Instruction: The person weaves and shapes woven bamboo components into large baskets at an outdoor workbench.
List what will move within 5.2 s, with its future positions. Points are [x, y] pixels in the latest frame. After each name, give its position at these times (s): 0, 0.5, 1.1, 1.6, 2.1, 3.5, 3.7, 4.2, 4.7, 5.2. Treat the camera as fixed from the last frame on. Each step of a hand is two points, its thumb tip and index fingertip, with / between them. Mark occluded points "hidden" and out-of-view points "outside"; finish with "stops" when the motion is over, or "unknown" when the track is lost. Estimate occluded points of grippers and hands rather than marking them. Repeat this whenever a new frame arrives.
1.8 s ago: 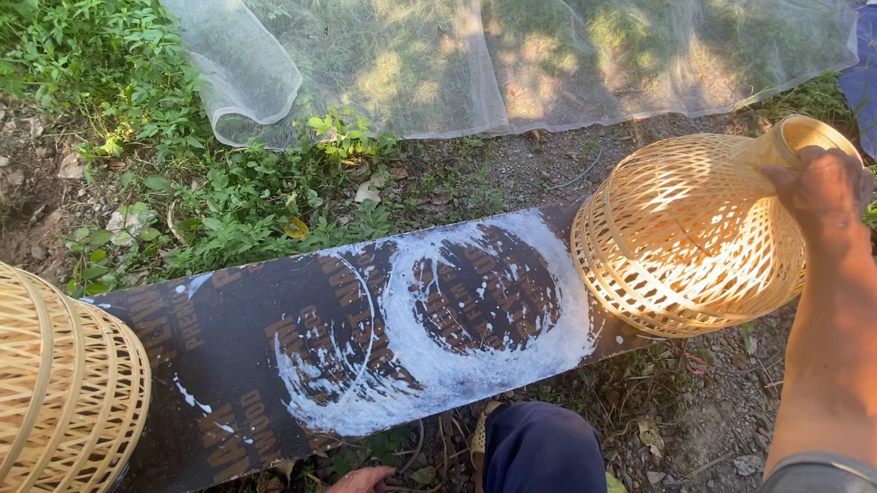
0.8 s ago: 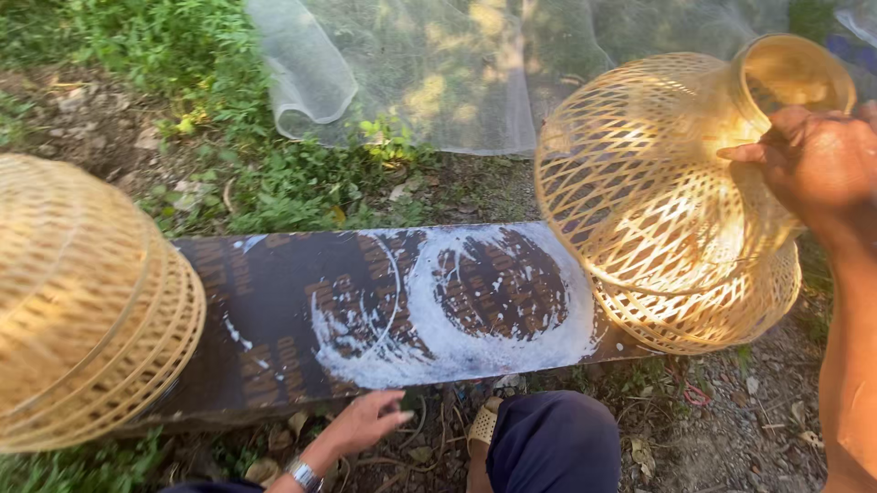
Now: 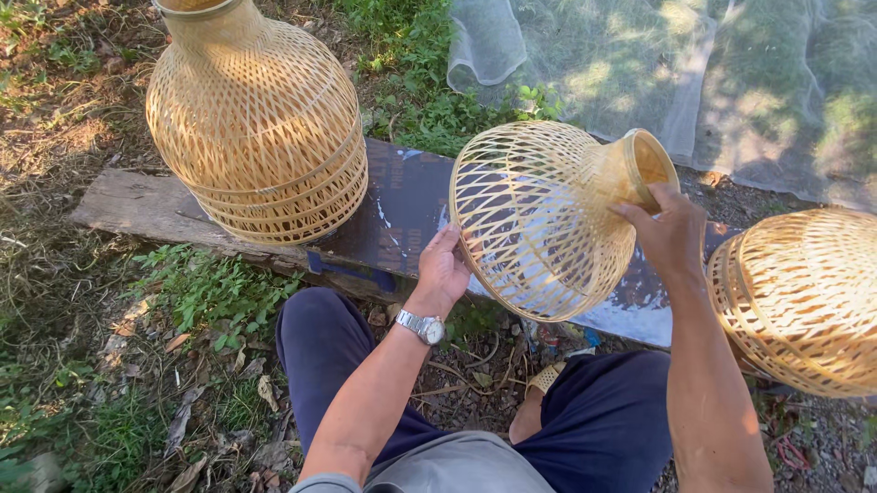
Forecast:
woven bamboo funnel-shaped basket: [555, 216] [559, 192] [560, 228] [554, 229] [573, 226] [576, 232] [576, 232] [569, 225] [541, 212] [543, 210]
left hand: [453, 226]/[461, 219] [462, 224]/[471, 212] [472, 260]/[481, 256] [498, 283]/[506, 284] [534, 295]/[542, 295] [539, 303]/[549, 302] [539, 304]/[549, 301] [523, 287]/[533, 287] [467, 251]/[476, 240] [469, 253]/[478, 242]
right hand: [616, 206]/[634, 192] [639, 196]/[643, 211] [579, 145]/[596, 153] [581, 171]/[591, 141] [551, 271]/[586, 250] [543, 265]/[574, 247] [544, 266]/[571, 252] [578, 259]/[601, 248] [562, 286]/[592, 261] [548, 250]/[555, 237]

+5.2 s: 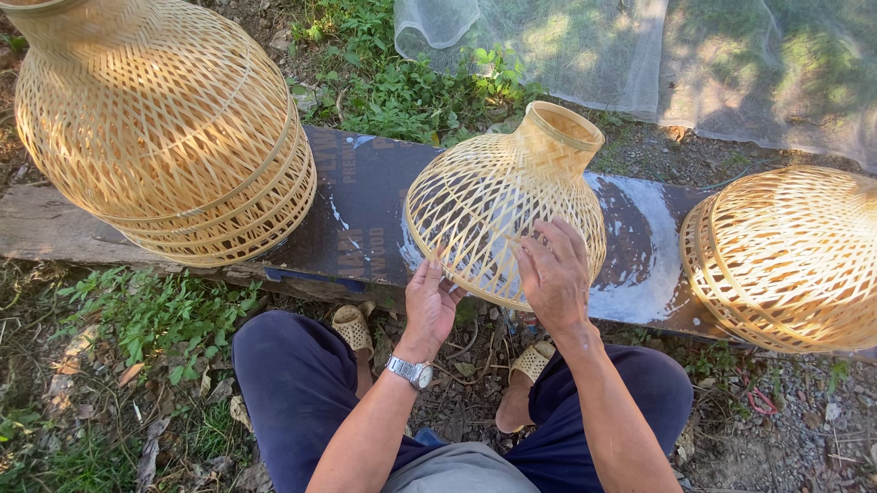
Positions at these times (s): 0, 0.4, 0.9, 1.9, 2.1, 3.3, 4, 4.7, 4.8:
woven bamboo funnel-shaped basket: [510, 208] [507, 212] [496, 207] [474, 204] [474, 204] [468, 203] [476, 209] stops
left hand: [435, 262]/[444, 247] [435, 263]/[446, 248] [401, 240]/[414, 230] [416, 268]/[415, 248] [417, 268]/[416, 247] [406, 262]/[409, 245] [420, 272]/[422, 251] stops
right hand: [519, 255]/[526, 241] [511, 256]/[509, 240] [554, 261]/[587, 238] [499, 254]/[503, 238] [503, 256]/[499, 241] [509, 252]/[509, 232] [479, 245]/[483, 239] [461, 246]/[466, 240] [461, 242]/[466, 239]

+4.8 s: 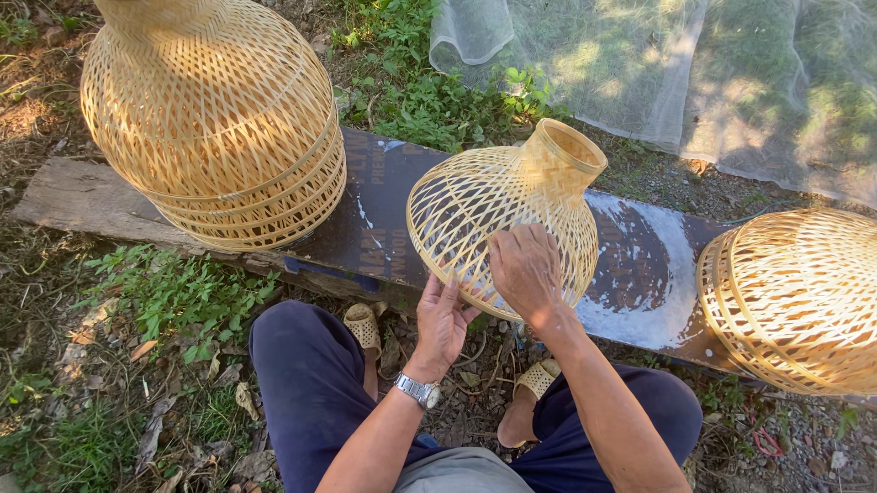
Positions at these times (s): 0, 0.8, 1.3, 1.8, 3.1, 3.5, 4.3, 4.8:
woven bamboo funnel-shaped basket: [508, 219] [483, 208] [484, 213] [482, 214] [466, 210] [461, 226] [464, 250] [494, 218]
left hand: [450, 279]/[453, 259] [439, 275]/[436, 254] [417, 269]/[427, 255] [416, 269]/[423, 255] [383, 261]/[391, 246] [360, 271]/[378, 262] [370, 287]/[366, 281] [366, 252]/[371, 249]
right hand: [491, 246]/[497, 244] [533, 281]/[566, 254] [512, 266]/[518, 249] [497, 257]/[508, 238] [511, 303]/[541, 263] [496, 318]/[532, 268] [492, 225]/[498, 203] [527, 208]/[530, 195]

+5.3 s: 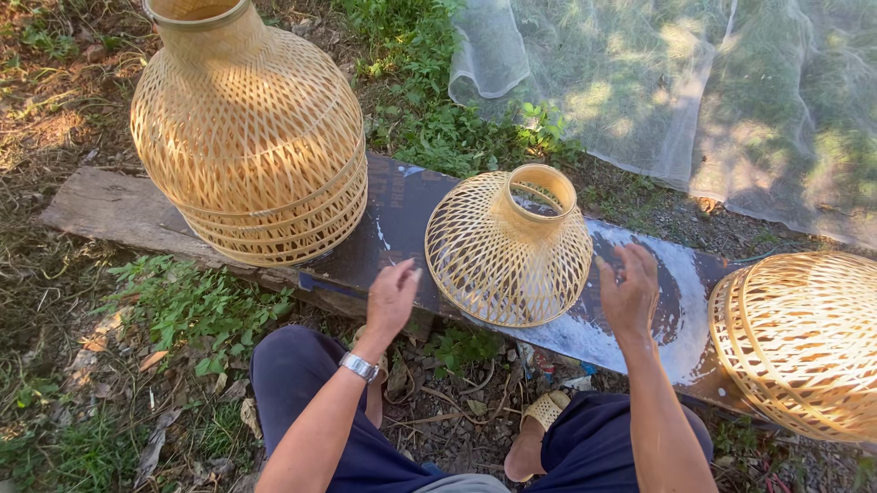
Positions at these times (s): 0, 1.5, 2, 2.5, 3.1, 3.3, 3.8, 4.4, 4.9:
woven bamboo funnel-shaped basket: [511, 244] hidden hidden [252, 87] [268, 92] stops
woven bamboo funnel-shaped basket: [815, 340] [815, 340] [815, 340] [815, 340] [815, 340] outside outside [762, 175] [528, 253]
right hand: [600, 261]/[618, 248] [605, 282]/[618, 277] [589, 281]/[601, 272] [582, 279]/[594, 267] [851, 262]/outside outside outside [734, 200]/[765, 187] [530, 234]/[547, 221]

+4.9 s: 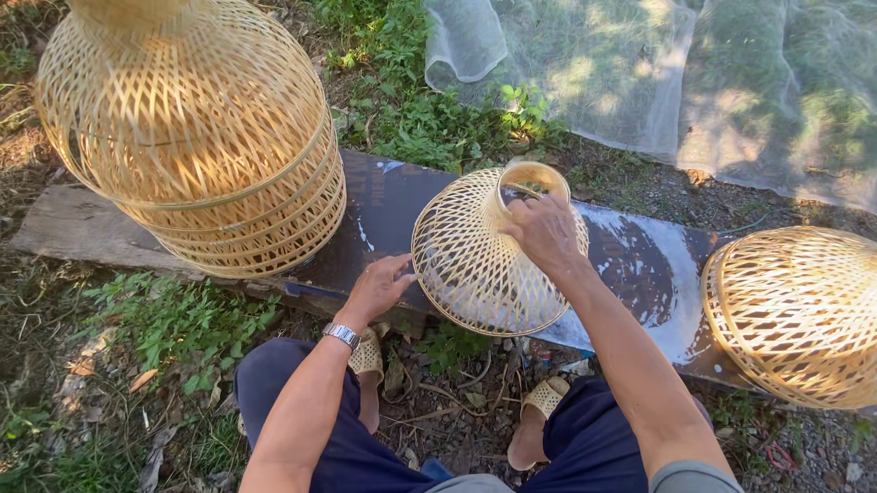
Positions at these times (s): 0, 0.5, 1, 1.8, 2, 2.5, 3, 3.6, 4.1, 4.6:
woven bamboo funnel-shaped basket: [500, 249] [496, 246] [516, 245] [503, 228] [501, 230] [502, 224] [500, 224] stops
left hand: [414, 276]/[410, 253] [417, 275]/[413, 254] [527, 238]/[531, 204] [529, 214]/[529, 176] [555, 192]/[541, 146] [548, 196]/[538, 151] [546, 199]/[539, 151] stops
right hand: [504, 228]/[519, 214] [590, 267]/[605, 254] [576, 268]/[566, 253] [538, 273]/[536, 263] [525, 283]/[525, 272] [540, 258]/[530, 244] [527, 266]/[515, 252] [483, 278]/[517, 245] [477, 278]/[511, 245] [503, 266]/[538, 241]

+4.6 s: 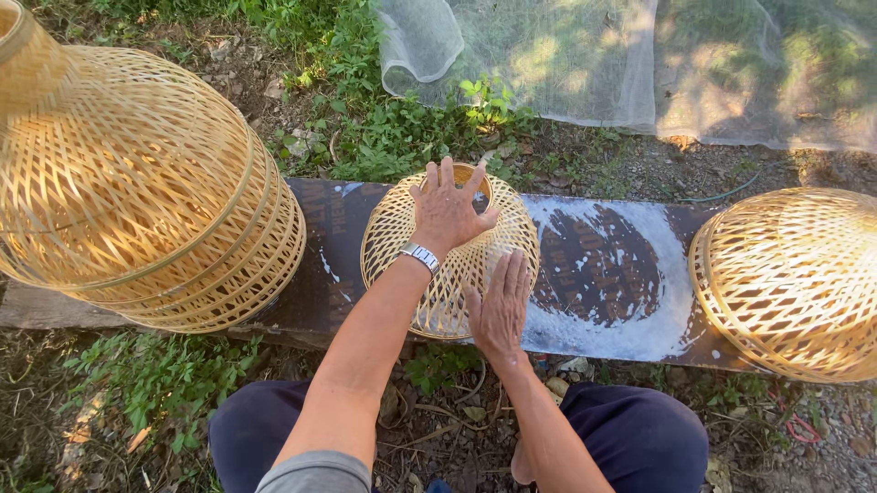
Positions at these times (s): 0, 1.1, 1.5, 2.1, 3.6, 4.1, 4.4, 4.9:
woven bamboo funnel-shaped basket: [449, 252] [449, 253] [450, 258] [447, 266] [446, 258] [428, 262] [426, 270] [429, 269]
left hand: [497, 216]/[482, 162] [498, 215]/[480, 164] [504, 216]/[481, 167] [449, 242]/[445, 232] [420, 198]/[424, 191] [455, 222]/[434, 192] [446, 254]/[444, 246] [440, 301]/[374, 252]
right hand: [466, 289]/[499, 256] [517, 193]/[523, 177] [494, 263]/[519, 238] [522, 308]/[541, 292] [495, 281]/[528, 252] [491, 262]/[516, 230] [494, 238]/[520, 208] [488, 230]/[494, 209]

